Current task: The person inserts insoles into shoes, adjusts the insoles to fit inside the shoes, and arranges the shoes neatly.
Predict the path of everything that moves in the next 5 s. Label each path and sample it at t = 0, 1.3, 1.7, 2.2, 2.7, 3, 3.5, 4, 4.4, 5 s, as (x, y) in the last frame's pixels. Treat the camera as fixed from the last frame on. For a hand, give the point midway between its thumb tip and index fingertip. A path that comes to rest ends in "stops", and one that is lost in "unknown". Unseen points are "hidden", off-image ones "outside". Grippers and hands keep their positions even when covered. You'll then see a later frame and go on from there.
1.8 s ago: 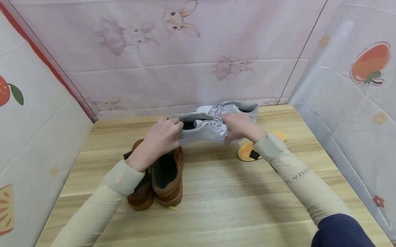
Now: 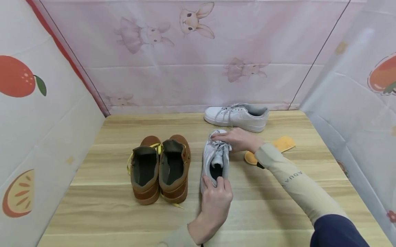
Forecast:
white sneaker: (216, 158) (217, 159) (218, 165) (217, 164) (214, 165) stops
left hand: (219, 182) (220, 175) (215, 165) (210, 156) (207, 158) (209, 160) (208, 161) (206, 160) (207, 160) (206, 156)
right hand: (217, 145) (223, 141) (220, 158) (218, 162) (215, 161) (217, 160) (218, 153) stops

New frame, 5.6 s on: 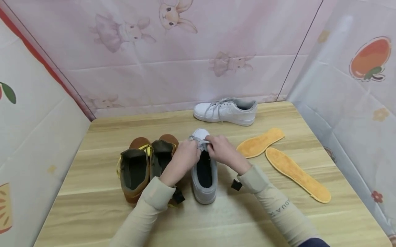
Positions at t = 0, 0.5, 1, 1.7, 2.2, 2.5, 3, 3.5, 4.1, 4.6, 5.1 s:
orange insole: (260, 143) (260, 143) (260, 143) (259, 145) (258, 145) (257, 145) (259, 146) (258, 147) (250, 142) (242, 149) (237, 162)
right hand: (206, 145) (205, 145) (214, 141) (257, 145) (254, 146) (252, 146) (253, 147) (249, 148) (239, 139) (226, 142) (220, 153)

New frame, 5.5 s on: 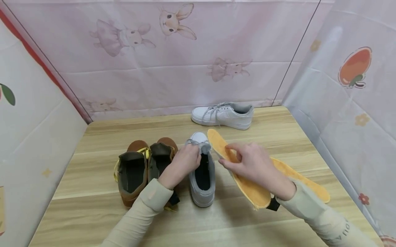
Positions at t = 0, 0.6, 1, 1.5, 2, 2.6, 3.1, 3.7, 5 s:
white sneaker: (202, 168) (201, 166) (202, 159) (202, 158) (203, 157) (203, 155) stops
orange insole: (239, 169) (237, 197) (227, 204) (224, 205) (220, 199) (211, 194) (208, 187) (207, 186) (205, 163)
right hand: (219, 155) (213, 186) (206, 192) (203, 188) (202, 189) (200, 183) (199, 174) (198, 171) (197, 179)

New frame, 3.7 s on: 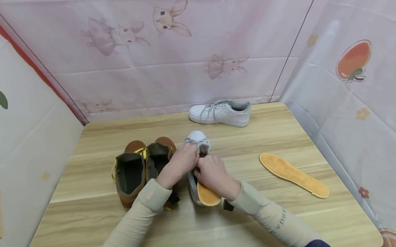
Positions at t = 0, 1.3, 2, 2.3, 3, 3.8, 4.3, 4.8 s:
orange insole: (205, 185) (203, 162) stops
right hand: (196, 170) (195, 179) (195, 174) (195, 171) (194, 168) (198, 178) stops

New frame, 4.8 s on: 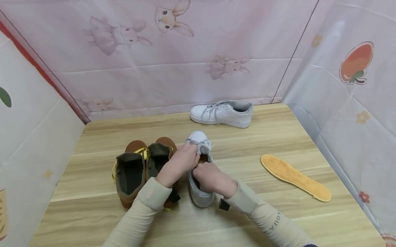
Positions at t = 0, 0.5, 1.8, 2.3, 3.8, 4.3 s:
white sneaker: (202, 154) (201, 154) (200, 162) (197, 162) stops
orange insole: (204, 161) (203, 162) (197, 179) stops
left hand: (193, 156) (193, 156) (192, 168) (188, 168) stops
right hand: (198, 179) (199, 180) (208, 169) (205, 167) (199, 174) (199, 170)

